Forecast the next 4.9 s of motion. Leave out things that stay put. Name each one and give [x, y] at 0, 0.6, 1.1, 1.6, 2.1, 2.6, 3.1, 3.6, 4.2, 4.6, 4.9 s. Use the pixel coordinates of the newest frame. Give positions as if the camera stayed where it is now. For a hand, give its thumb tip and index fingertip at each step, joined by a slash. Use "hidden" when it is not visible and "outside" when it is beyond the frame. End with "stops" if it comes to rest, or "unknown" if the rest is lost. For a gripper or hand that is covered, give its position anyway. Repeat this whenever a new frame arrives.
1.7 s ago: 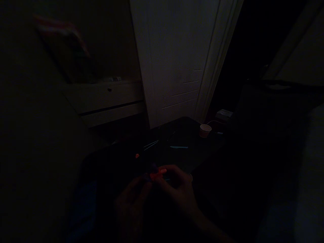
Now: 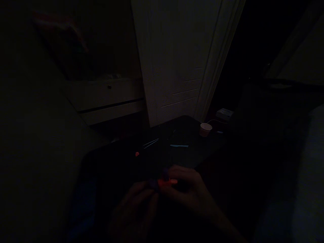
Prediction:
orange and purple clay figure: [166, 182] [166, 184] [168, 183] [170, 185] [171, 186] [170, 187] [169, 197] [168, 203] [167, 190] [167, 197] [164, 197]
small purple clay piece: [152, 184] [154, 186] [157, 188] [161, 192] [159, 192] [157, 192] [155, 199] [154, 198] [154, 197] [157, 206] [152, 206]
left hand: [152, 195]/[154, 190] [154, 197]/[157, 193] [152, 202]/[157, 193] [151, 201]/[160, 190] [148, 205]/[159, 198] [151, 203]/[159, 196] [146, 199]/[143, 193] [156, 195]/[151, 194] [155, 194]/[156, 194] [159, 201]/[155, 202] [158, 199]/[155, 200]
right hand: [158, 187]/[159, 188] [158, 189]/[159, 191] [161, 189]/[162, 187] [161, 191]/[164, 192] [162, 192]/[167, 195] [160, 201]/[163, 191] [159, 205]/[158, 192] [161, 204]/[157, 197] [159, 206]/[161, 195] [162, 213]/[158, 196] [160, 212]/[157, 196]

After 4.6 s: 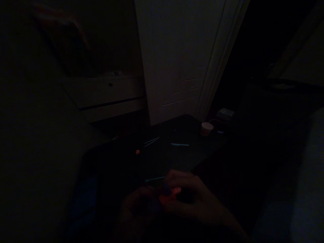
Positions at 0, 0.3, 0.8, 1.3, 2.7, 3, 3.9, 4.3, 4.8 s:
orange and purple clay figure: [168, 196] [165, 196] [163, 195] [160, 190] [162, 146] [163, 147] stops
small purple clay piece: [157, 205] [152, 205] [151, 202] [149, 199] hidden hidden hidden hidden hidden
left hand: [160, 200]/[156, 201] [159, 198]/[155, 198] [156, 202]/[152, 196] [151, 199]/[147, 191] [138, 183]/[137, 183] stops
right hand: [163, 212]/[159, 195] [161, 211]/[158, 195] [156, 215]/[154, 201] [156, 203]/[154, 193] [160, 149]/[160, 147] [161, 150]/[161, 148] [161, 151]/[161, 148] [162, 151]/[161, 148] [162, 150]/[160, 143]

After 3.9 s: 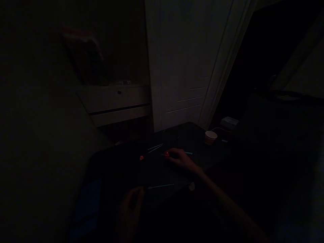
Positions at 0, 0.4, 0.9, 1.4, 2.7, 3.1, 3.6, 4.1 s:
left hand: [143, 190]/[143, 190] [143, 190]/[143, 191] [143, 190]/[143, 190] [143, 191]/[143, 191] [159, 166]/[162, 162] stops
right hand: [165, 158]/[164, 155] [166, 158]/[164, 154] [166, 157]/[164, 150] [166, 157]/[164, 154] [165, 160]/[161, 150] [165, 160]/[161, 150] [170, 161]/[166, 148] [170, 157]/[171, 155]

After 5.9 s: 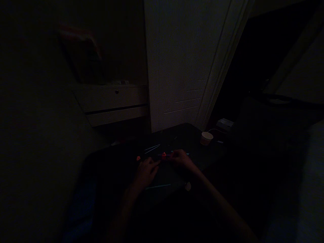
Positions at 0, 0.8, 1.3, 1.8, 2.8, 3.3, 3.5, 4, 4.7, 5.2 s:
small orange clay lump: [138, 159] [138, 159] [138, 159] [138, 159] hidden hidden hidden [135, 164] [139, 177] [145, 194]
left hand: [158, 167]/[158, 163] [157, 168]/[159, 163] [156, 168]/[158, 163] [157, 167]/[158, 163] [141, 158]/[139, 157] [140, 158]/[137, 159] [139, 158]/[137, 158] [136, 161]/[134, 161] [141, 163]/[139, 164] [144, 194]/[143, 190]
right hand: [167, 158]/[167, 157] [166, 158]/[166, 157] [166, 157]/[166, 156] [166, 157]/[166, 155] [170, 167]/[172, 168] [162, 178]/[161, 179] [162, 178]/[162, 179] [163, 178]/[163, 180] [164, 178]/[164, 180] [146, 199]/[147, 194]

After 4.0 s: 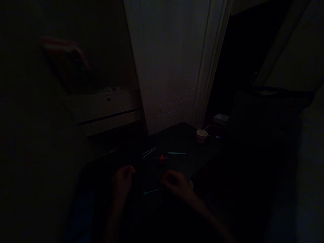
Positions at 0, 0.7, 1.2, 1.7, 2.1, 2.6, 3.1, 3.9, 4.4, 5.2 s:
small orange clay lump: [133, 170] [137, 183] [142, 200] [148, 199] [154, 198] hidden hidden [176, 159] [151, 194] [152, 196]
left hand: [134, 167]/[132, 167] [139, 168]/[138, 170] [141, 200]/[141, 196] [145, 205]/[148, 198] [153, 205]/[154, 200] [134, 195]/[136, 194] [142, 192]/[143, 189] [145, 194]/[146, 190] [146, 202]/[150, 193] [147, 211]/[156, 201]
right hand: [161, 181]/[162, 183] [162, 181]/[162, 183] [143, 205]/[143, 200] [149, 205]/[147, 197] [154, 201]/[149, 199] [188, 142]/[190, 139] [188, 143]/[189, 139] [178, 152]/[178, 151] [152, 196]/[152, 194] [152, 194]/[152, 198]

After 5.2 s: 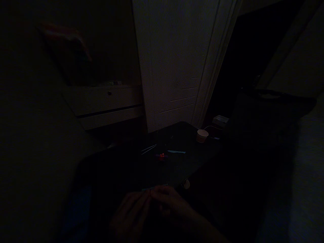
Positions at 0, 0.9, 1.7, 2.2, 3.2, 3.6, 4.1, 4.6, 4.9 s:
small orange clay lump: [151, 193] hidden hidden [148, 194] [148, 199] [154, 196] [149, 193] [145, 191] [142, 189]
left hand: [144, 208]/[154, 199] [145, 198]/[144, 204] [149, 196]/[148, 198] [144, 200]/[148, 198] [147, 199]/[149, 196] [151, 203]/[155, 198] [149, 196]/[147, 195] unknown
right hand: [151, 191]/[150, 195] [144, 206]/[139, 199] [148, 203]/[146, 201] [147, 195]/[148, 193] [148, 200]/[150, 198] [155, 197]/[154, 196] [155, 203]/[145, 198] outside/[50, 221] [67, 242]/[58, 221]

